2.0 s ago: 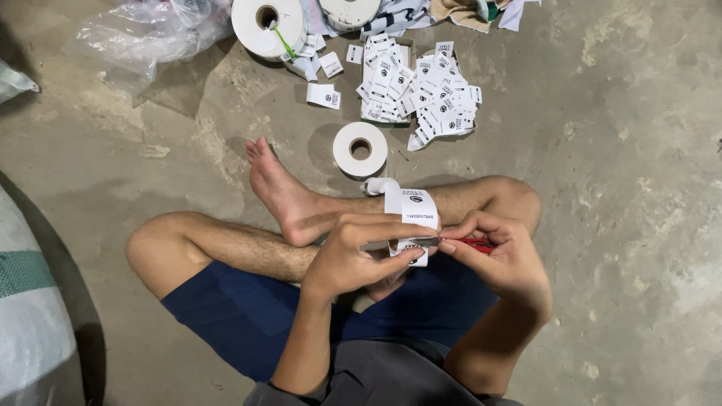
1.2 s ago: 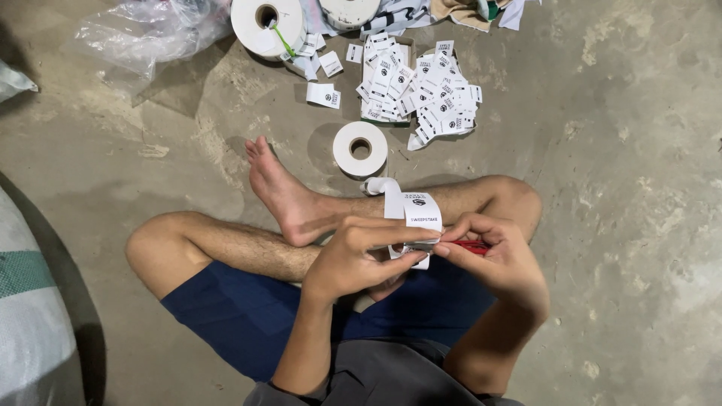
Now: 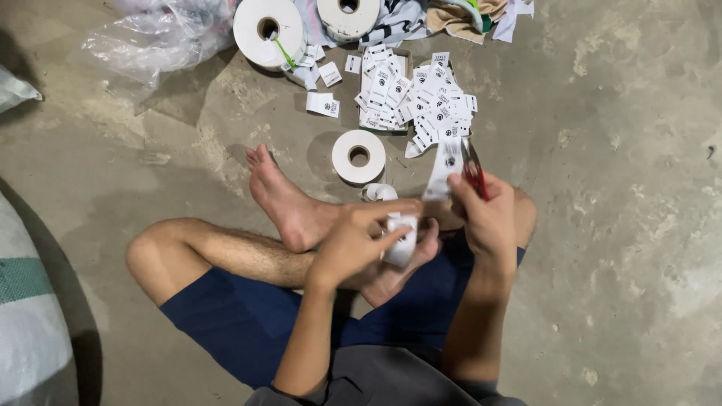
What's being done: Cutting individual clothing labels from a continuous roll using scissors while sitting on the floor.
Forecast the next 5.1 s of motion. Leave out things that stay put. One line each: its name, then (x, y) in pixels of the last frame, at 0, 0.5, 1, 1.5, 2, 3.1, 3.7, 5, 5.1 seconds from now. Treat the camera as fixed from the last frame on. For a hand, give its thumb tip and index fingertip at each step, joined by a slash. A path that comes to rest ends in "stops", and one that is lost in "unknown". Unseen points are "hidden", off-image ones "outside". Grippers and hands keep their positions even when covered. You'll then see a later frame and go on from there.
red thread snips: (474, 171) (453, 105) (455, 189) (498, 193) (496, 188) (466, 213) (456, 236) (455, 245) (455, 246)
continuous white label strip: (399, 237) (381, 202) (392, 196) (425, 209) (406, 215) (393, 208) (407, 218) (415, 230) (415, 230)
cut white clothing label: (446, 169) (461, 103) hidden hidden hidden hidden hidden hidden hidden
left hand: (405, 232)/(415, 207) (372, 203)/(365, 167) (381, 196)/(362, 156) (423, 243)/(430, 222) (411, 232)/(414, 199) (398, 222)/(397, 195) (409, 236)/(417, 210) (414, 251)/(423, 224) (415, 251)/(423, 225)
right hand: (454, 178)/(452, 183) (447, 102)/(448, 110) (403, 212)/(441, 211) (439, 200)/(476, 214) (462, 188)/(471, 210) (459, 218)/(451, 205) (446, 240)/(442, 229) (446, 248)/(441, 240) (447, 248)/(442, 242)

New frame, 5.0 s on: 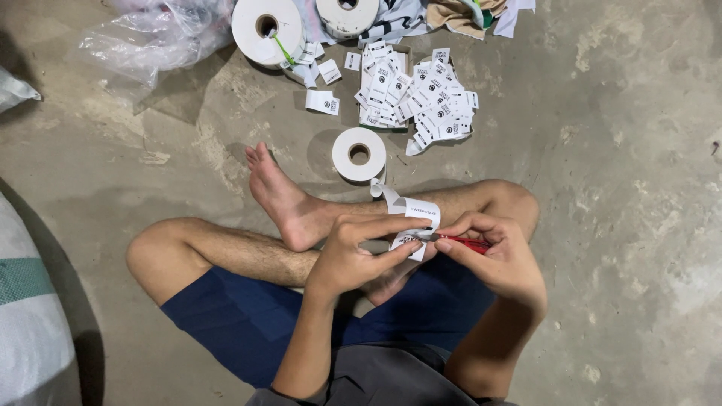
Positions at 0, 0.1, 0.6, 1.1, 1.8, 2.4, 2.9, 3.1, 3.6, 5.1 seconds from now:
red thread snips: (456, 240) (456, 241) (456, 242) (453, 243) (450, 244) (466, 185) (435, 175) (440, 131) (405, 90) (513, 202)
continuous white label strip: (415, 226) (415, 225) (414, 226) (419, 229) (421, 234) (416, 234) (399, 225) (392, 209) (370, 185) (426, 210)
cut white clothing label: hidden hidden hidden hidden hidden hidden (411, 194) (411, 147) (398, 87) hidden
left hand: (414, 246)/(424, 219) (416, 246)/(424, 220) (415, 247)/(424, 219) (415, 250)/(425, 222) (417, 254)/(429, 225) (426, 246)/(442, 221) (410, 222)/(420, 196) (400, 207)/(402, 172) (369, 185)/(364, 160) (428, 253)/(433, 218)
right hand: (446, 244)/(441, 236) (447, 243)/(442, 237) (448, 244)/(443, 238) (445, 248)/(442, 243) (440, 250)/(442, 248) (450, 194)/(436, 190) (424, 176)/(427, 194) (420, 137)/(425, 151) (397, 94)/(404, 111) (445, 207)/(481, 227)

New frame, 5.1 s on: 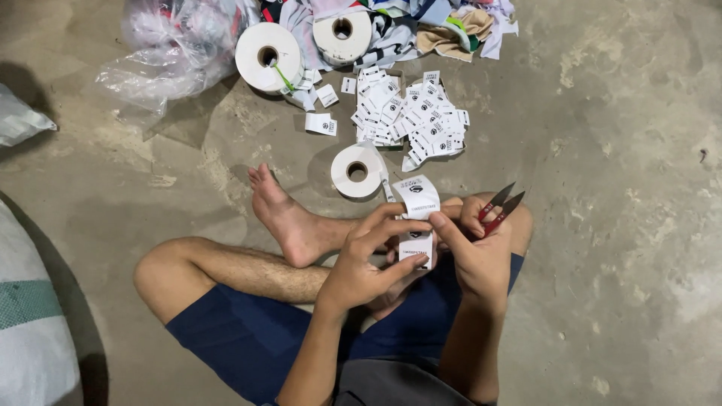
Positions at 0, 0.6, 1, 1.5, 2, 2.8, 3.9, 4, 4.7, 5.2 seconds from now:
red thread snips: (499, 210) (494, 218) (481, 234) (467, 253) (462, 255) (461, 257) (456, 259) (456, 259) (458, 262) (462, 263)
continuous white label strip: (417, 220) (416, 229) (409, 229) (409, 234) (418, 233) (416, 242) stops
left hand: (421, 261)/(423, 227) (420, 266)/(428, 234) (412, 254)/(415, 232) (414, 254)/(418, 228) (416, 262)/(424, 232) (416, 264)/(426, 239) (415, 268)/(427, 240) (415, 269)/(427, 241) (414, 274)/(429, 247) (413, 269)/(426, 239)
right hand: (435, 217)/(470, 235) (446, 220)/(473, 240) (490, 232)/(470, 238) (462, 260)/(456, 243) (454, 261)/(446, 247) (451, 263)/(445, 249) (448, 263)/(441, 252) (449, 264)/(442, 254) (446, 266)/(442, 258) (453, 269)/(447, 257)

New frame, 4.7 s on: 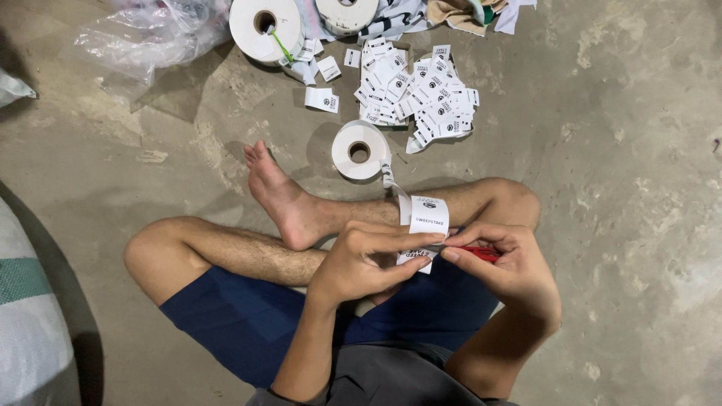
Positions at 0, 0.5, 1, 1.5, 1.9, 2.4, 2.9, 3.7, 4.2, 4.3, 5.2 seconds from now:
red thread snips: (465, 250) (469, 251) (468, 253) (461, 253) (459, 252) (500, 193) (505, 203) (513, 221) (511, 236) (509, 237) (478, 249)
continuous white label strip: (424, 231) (422, 226) (423, 229) (425, 230) (425, 231) (420, 246) (382, 189) (433, 187) (429, 208) (430, 212) (421, 214)
cut white clothing label: hidden hidden hidden hidden hidden (431, 204) (407, 84) (398, 85) stops
left hand: (420, 262)/(437, 235) (419, 257)/(434, 227) (421, 260)/(440, 231) (426, 263)/(442, 232) (422, 263)/(440, 232) (425, 256)/(437, 218) (386, 204)/(376, 165) (423, 244)/(385, 175) (423, 242)/(417, 214) (419, 235)/(415, 208) (419, 247)/(422, 212)
right hand: (452, 254)/(448, 246) (459, 257)/(454, 245) (455, 256)/(452, 246) (446, 255)/(442, 247) (446, 255)/(442, 247) (451, 207)/(479, 212) (409, 94)/(424, 104) (442, 212)/(481, 228) (441, 222)/(485, 245) (445, 219)/(486, 244) (470, 253)/(467, 236)

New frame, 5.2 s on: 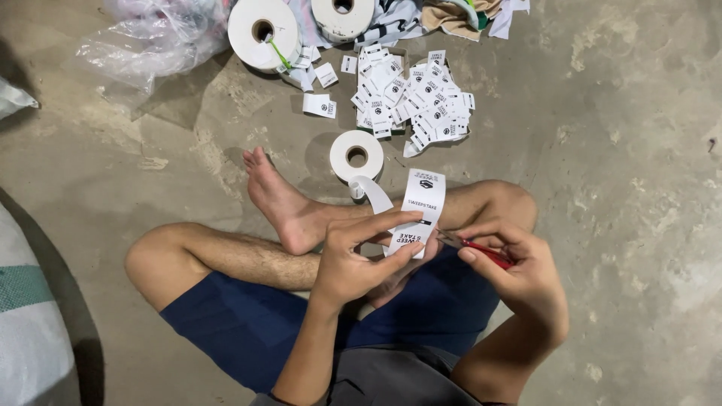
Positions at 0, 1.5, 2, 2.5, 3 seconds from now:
red thread snips: (474, 249) (491, 242) (462, 260) (458, 264) (458, 265)
continuous white label strip: (416, 214) (403, 226) (410, 232) (412, 239) (414, 240)
left hand: (415, 247)/(417, 212) (408, 252)/(416, 227) (409, 262)/(420, 240) (413, 270)/(426, 245) (413, 273)/(427, 250)
right hand: (466, 253)/(463, 236) (471, 240)/(461, 230) (452, 265)/(448, 257) (447, 267)/(442, 258) (447, 269)/(444, 263)

